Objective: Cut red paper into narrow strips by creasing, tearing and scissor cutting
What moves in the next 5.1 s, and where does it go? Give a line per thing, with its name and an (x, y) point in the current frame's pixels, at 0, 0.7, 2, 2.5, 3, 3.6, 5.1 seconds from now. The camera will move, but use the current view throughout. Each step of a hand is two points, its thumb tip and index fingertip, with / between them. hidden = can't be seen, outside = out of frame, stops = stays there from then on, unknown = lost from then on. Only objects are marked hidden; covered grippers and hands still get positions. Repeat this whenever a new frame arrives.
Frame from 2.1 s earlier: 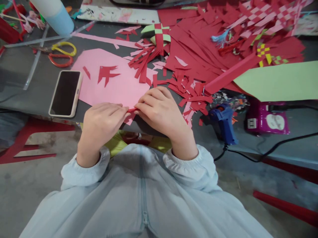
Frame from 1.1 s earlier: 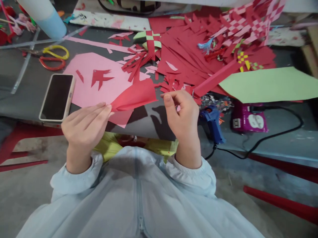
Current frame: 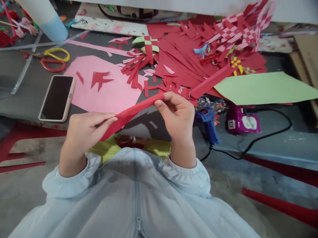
wide red paper sheet: (132, 112) (128, 114) (126, 119) (127, 121) (131, 118) (134, 104) (135, 112)
left hand: (112, 118)/(114, 120) (115, 121)/(121, 120) (116, 122)/(119, 122) (122, 124)/(122, 125) unknown
right hand: (153, 101)/(155, 103) (132, 116)/(128, 112) (132, 117)/(133, 119) (130, 120)/(130, 122) (144, 113)/(143, 117) (144, 109)/(144, 110) (141, 86)/(143, 90)

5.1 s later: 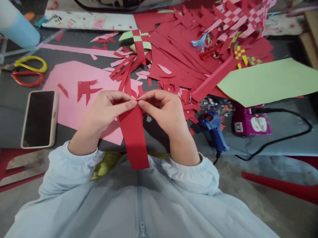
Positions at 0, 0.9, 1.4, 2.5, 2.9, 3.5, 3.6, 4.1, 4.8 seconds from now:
wide red paper sheet: (133, 131) (136, 128) (137, 128) (137, 126) (136, 126) (136, 125) (137, 124) (137, 123) (137, 122)
left hand: (137, 102)/(136, 105) (140, 102)/(137, 104) (139, 100)/(136, 100) (141, 100)/(137, 102) (140, 99)/(136, 101) (139, 98)/(135, 99) stops
right hand: (136, 102)/(138, 103) (137, 102)/(142, 103) (138, 103)/(144, 101) (142, 99)/(145, 102) (140, 102)/(145, 101) (141, 101)/(144, 102) (141, 100)/(144, 102) (140, 103)/(144, 103) (141, 103)/(144, 103)

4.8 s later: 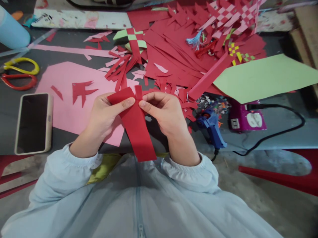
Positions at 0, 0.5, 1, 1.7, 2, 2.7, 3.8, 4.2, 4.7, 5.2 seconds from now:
wide red paper sheet: (135, 123) (135, 122) (133, 120) (132, 118) (131, 118) (130, 115) (128, 105) (125, 104) (125, 101) (123, 99)
narrow red paper strip: (139, 93) (143, 93) (139, 90) (140, 88) (144, 88) (140, 87) (139, 75) (140, 77) (143, 75) (145, 74)

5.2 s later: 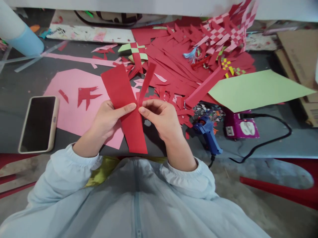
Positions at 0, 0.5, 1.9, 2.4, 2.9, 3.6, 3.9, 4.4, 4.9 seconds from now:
narrow red paper strip: (147, 83) (143, 82) (141, 78) (148, 75) (145, 85) (141, 93) (142, 89) (141, 96) (141, 95)

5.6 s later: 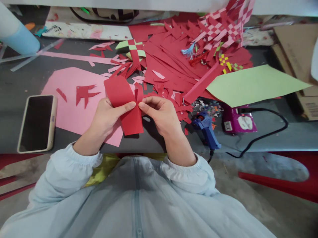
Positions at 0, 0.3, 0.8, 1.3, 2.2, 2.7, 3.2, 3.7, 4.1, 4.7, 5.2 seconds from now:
wide red paper sheet: (124, 99) (125, 100) (124, 98) (125, 99) (123, 97) (123, 97) (126, 91) (125, 90) (123, 89) stops
narrow red paper strip: (140, 93) (139, 93) (139, 92) (140, 91) (141, 91) (138, 88) (146, 88) (142, 87) (146, 85) (140, 87) (141, 87)

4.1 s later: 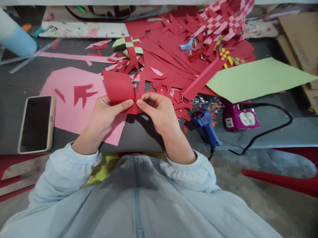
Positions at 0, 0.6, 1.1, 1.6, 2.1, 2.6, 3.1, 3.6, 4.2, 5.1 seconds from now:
wide red paper sheet: (119, 88) (118, 89) (117, 88) (117, 88) (117, 87) (113, 86) (120, 82) (117, 82) (119, 78) (119, 109)
narrow red paper strip: (142, 83) (136, 85) (137, 85) (134, 85) (135, 85) (141, 83) (138, 84) (143, 81) (150, 81) (137, 90)
left hand: (136, 102)/(130, 96) (136, 103)/(131, 97) (136, 103)/(129, 97) (137, 105)/(131, 102) (136, 103)/(131, 100) (133, 101)/(128, 99) (135, 105)/(131, 98) (134, 102)/(128, 97) (135, 102)/(127, 98) (126, 115)/(126, 121)
right hand: (133, 101)/(139, 103) (132, 103)/(137, 105) (135, 102)/(139, 104) (135, 103)/(139, 105) (136, 102)/(141, 104) (133, 106)/(138, 104) (133, 102)/(137, 107) (136, 99)/(140, 106) (144, 90)/(147, 96) (134, 105)/(139, 107)

